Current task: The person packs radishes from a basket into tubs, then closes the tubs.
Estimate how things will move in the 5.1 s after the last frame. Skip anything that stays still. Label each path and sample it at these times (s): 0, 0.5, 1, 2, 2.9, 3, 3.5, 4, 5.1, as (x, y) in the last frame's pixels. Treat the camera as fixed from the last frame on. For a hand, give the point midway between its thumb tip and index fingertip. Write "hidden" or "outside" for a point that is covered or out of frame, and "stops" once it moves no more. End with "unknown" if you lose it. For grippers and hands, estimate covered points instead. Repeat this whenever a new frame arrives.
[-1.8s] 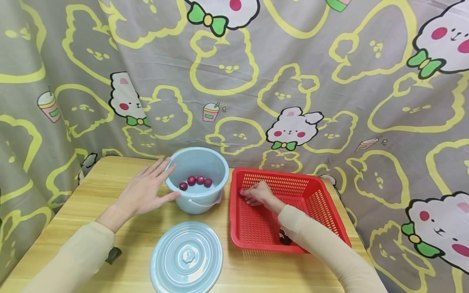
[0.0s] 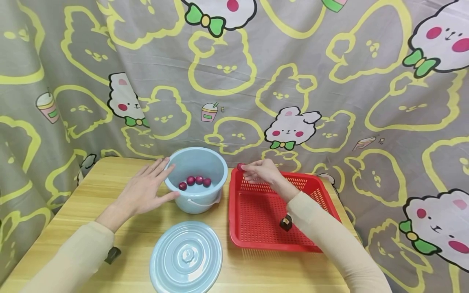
small red radish: (240, 167) (232, 156) (219, 153) (204, 161) hidden hidden hidden (189, 190) (189, 190)
right hand: (243, 169) (234, 159) (220, 155) (205, 164) (204, 165) (204, 164) (206, 165) (211, 183) (201, 268)

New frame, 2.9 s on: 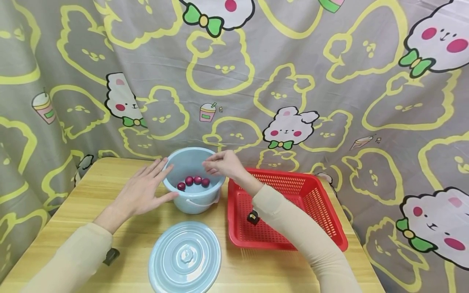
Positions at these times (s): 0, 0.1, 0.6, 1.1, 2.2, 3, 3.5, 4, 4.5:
right hand: (203, 165) (203, 164) (205, 165) (210, 183) (200, 268) (210, 271) (207, 271) (199, 271) (195, 272)

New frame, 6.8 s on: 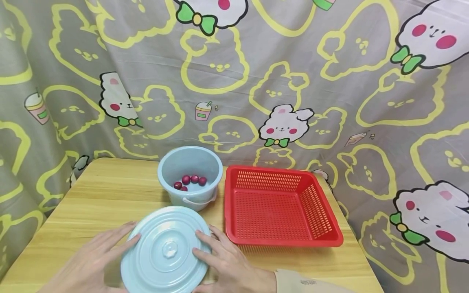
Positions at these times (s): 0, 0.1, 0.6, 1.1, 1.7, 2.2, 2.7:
light blue round lid: (168, 251) (168, 250) (172, 238) (179, 217) (185, 194) (189, 180) (191, 172)
left hand: (136, 266) (135, 266) (139, 254) (149, 230) (156, 205) (163, 190) (167, 181)
right hand: (192, 275) (193, 274) (198, 257) (205, 234) (209, 208) (212, 192) (213, 183)

